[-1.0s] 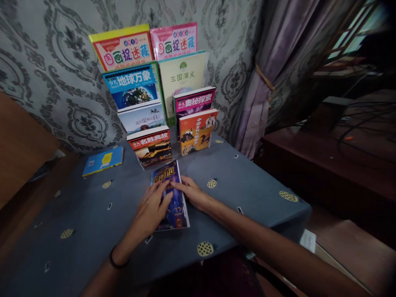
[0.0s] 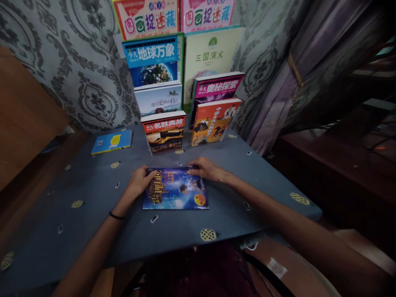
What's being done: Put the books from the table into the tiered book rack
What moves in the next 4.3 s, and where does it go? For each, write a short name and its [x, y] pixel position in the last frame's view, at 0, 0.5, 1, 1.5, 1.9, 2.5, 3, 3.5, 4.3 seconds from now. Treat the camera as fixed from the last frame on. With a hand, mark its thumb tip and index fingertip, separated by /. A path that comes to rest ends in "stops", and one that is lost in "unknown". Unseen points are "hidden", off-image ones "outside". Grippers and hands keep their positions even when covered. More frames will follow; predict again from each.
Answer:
dark blue-purple novel with gold title: [175, 188] [177, 188] [176, 188] [172, 188] [174, 188] [173, 190] [164, 196] stops
left hand: [158, 171]/[151, 174] [178, 189]/[180, 177] [175, 185]/[178, 175] [160, 179]/[160, 170] [157, 177]/[157, 171] [157, 173]/[157, 168] [167, 170]/[162, 166] [167, 168]/[164, 166] [167, 169]/[167, 165]
right hand: [187, 172]/[187, 172] [186, 172]/[185, 170] [178, 183]/[169, 175] [183, 183]/[178, 175] [187, 179]/[183, 173] [187, 180]/[185, 174] [185, 214]/[181, 208] [179, 200]/[172, 194] [177, 166]/[168, 164]

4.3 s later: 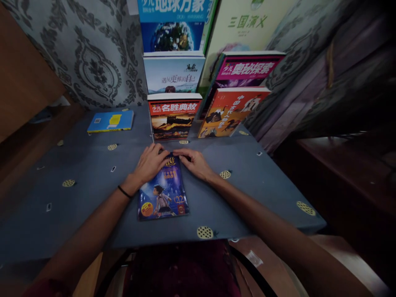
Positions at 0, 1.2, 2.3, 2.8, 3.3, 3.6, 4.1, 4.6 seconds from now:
dark blue-purple novel with gold title: [163, 186] [163, 185] [163, 182] [164, 180] [169, 177] stops
left hand: [169, 159]/[170, 154] [147, 168]/[146, 156] [159, 172]/[152, 158] [161, 171]/[154, 157] [177, 198]/[178, 180] [182, 205]/[185, 189] [176, 202]/[185, 192] [176, 203]/[186, 192]
right hand: [181, 157]/[171, 153] [169, 182]/[168, 156] [170, 179]/[175, 145] [173, 173]/[176, 165] [176, 169]/[187, 166] [176, 166]/[187, 165] [191, 172]/[188, 177] [191, 160]/[184, 158]

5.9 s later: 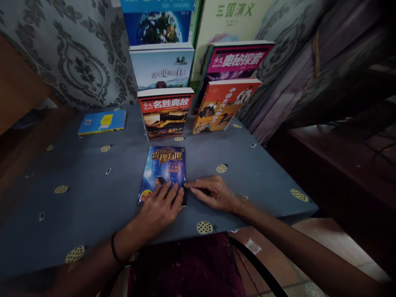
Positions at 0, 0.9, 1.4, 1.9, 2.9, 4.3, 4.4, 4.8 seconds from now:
dark blue-purple novel with gold title: [164, 174] [164, 173] [167, 175] [166, 176] [176, 174] [175, 179] [177, 178] [176, 176]
left hand: [181, 203]/[183, 190] [182, 200]/[182, 186] [163, 173]/[166, 168] [149, 166]/[151, 155] [156, 166]/[160, 161] [181, 157]/[179, 167] [175, 158]/[174, 166] [154, 161]/[146, 152]
right hand: [190, 189]/[181, 188] [180, 169]/[186, 167] [178, 175]/[184, 166] [178, 176]/[184, 166] [190, 169]/[191, 158] [177, 174]/[179, 160] [183, 173]/[185, 163] [189, 170]/[189, 164]

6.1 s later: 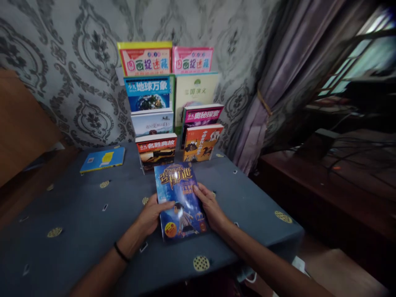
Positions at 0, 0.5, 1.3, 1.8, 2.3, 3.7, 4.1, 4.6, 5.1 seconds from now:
dark blue-purple novel with gold title: [180, 200] [190, 188] [255, 156] [229, 124] [210, 129] [200, 145] stops
left hand: [177, 203]/[175, 196] [190, 191]/[186, 185] [199, 147]/[201, 148] [189, 146]/[193, 140] [190, 148]/[191, 141] [188, 144]/[185, 142] [187, 145]/[186, 144] stops
right hand: [191, 186]/[188, 189] [207, 179]/[199, 181] [273, 162]/[268, 158] [247, 127]/[242, 121] [226, 128]/[222, 124] [212, 143]/[212, 145] [213, 142]/[213, 137] [213, 140]/[212, 138] [212, 142]/[210, 142]

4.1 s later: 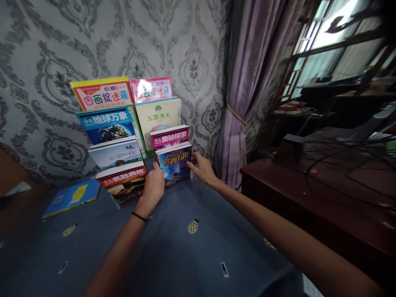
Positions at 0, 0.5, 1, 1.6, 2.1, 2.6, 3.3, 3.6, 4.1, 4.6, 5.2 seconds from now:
left hand: [160, 170]/[160, 168] [159, 173]/[160, 168] [160, 173]/[160, 168] [159, 177]/[160, 168] [161, 179]/[160, 164] [166, 185]/[160, 169] [163, 183]/[159, 168] [165, 166]/[155, 153] [164, 148]/[154, 136] stops
right hand: [188, 162]/[188, 156] [187, 160]/[187, 157] [187, 163]/[185, 162] [186, 161]/[185, 155] [186, 142]/[184, 141] [181, 134]/[183, 142] [180, 133]/[182, 141] [182, 135]/[183, 144] [184, 138]/[184, 147] [186, 140]/[184, 146] [186, 140]/[187, 148]

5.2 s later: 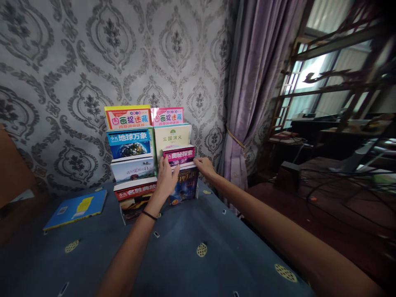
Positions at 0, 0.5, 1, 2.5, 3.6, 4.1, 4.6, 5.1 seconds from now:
left hand: [177, 165]/[170, 156] [178, 166]/[169, 156] [178, 168]/[170, 157] [121, 175]/[118, 159] [118, 174]/[122, 167] [117, 174]/[120, 169] [97, 210]/[96, 205] [85, 213]/[88, 214]
right hand: [195, 160]/[196, 168] [193, 159]/[192, 166] [192, 160]/[190, 163] [148, 154]/[145, 158] unknown

